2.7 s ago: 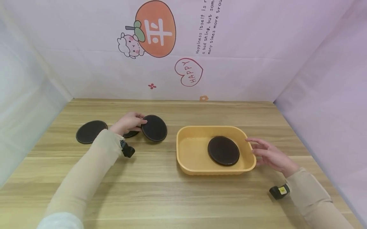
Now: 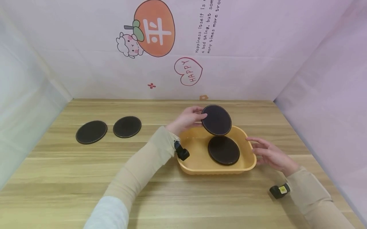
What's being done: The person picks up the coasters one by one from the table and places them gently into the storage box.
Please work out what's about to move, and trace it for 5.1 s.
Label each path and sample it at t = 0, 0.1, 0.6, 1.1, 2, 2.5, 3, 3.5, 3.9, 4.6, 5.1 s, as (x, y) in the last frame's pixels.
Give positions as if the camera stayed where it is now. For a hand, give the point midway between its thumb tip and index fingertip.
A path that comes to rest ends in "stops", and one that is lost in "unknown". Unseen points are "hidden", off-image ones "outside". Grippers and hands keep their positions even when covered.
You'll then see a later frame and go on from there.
black round coaster: (216, 120) (218, 123) (223, 137) (224, 147) (225, 149) stops
left hand: (211, 114) (213, 116) (220, 128) (219, 136) (216, 137) (217, 134) (209, 121) (187, 117) (170, 115) (137, 117) (127, 118)

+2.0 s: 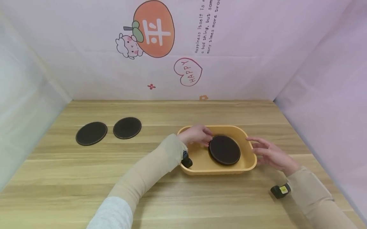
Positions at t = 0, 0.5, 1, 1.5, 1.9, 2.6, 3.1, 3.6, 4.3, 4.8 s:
left hand: (216, 137) (217, 134) (209, 121) (187, 118) (170, 116) (137, 118) (127, 119) (126, 119) (127, 125) (127, 126)

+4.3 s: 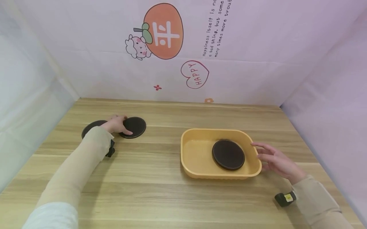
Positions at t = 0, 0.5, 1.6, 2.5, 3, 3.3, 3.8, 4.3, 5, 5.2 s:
black round coaster: (132, 127) (132, 128) (133, 126) (151, 121) (175, 116) (191, 115) (214, 118) (230, 129) (231, 146) (230, 148)
left hand: (133, 125) (132, 126) (130, 119) (144, 115) (168, 110) (184, 109) (208, 112) (224, 122) (227, 136) (226, 138)

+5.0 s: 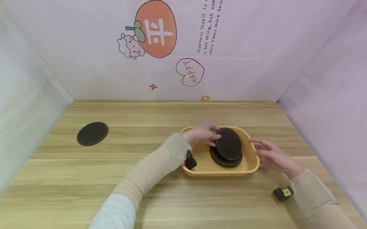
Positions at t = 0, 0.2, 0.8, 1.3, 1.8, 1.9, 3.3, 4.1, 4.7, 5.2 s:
left hand: (224, 133) (223, 135) (221, 139) (219, 141) (219, 141) (219, 141) (211, 121) (175, 116) (138, 119) (110, 122)

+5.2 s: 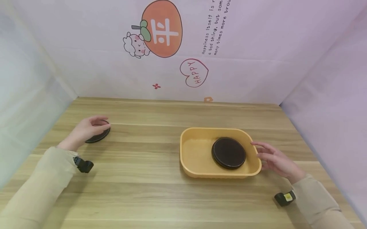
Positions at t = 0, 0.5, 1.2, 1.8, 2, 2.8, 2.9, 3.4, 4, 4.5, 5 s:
black round coaster: (95, 132) (95, 132) (95, 132) (95, 131) (94, 131) (97, 133) (99, 134) (105, 132) (120, 128) (141, 124) (161, 118)
left hand: (113, 121) (92, 120) (90, 127) (93, 131) (92, 131) (91, 129) (92, 128) (97, 127) (111, 123) (132, 117) (152, 111)

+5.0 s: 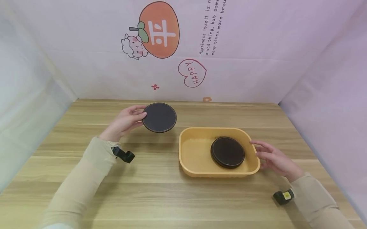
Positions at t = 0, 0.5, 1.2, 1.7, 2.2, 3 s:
black round coaster: (159, 118) (183, 113) (217, 115) (230, 132) (230, 146) (229, 149)
left hand: (151, 111) (173, 105) (209, 106) (225, 122) (228, 133) (223, 140)

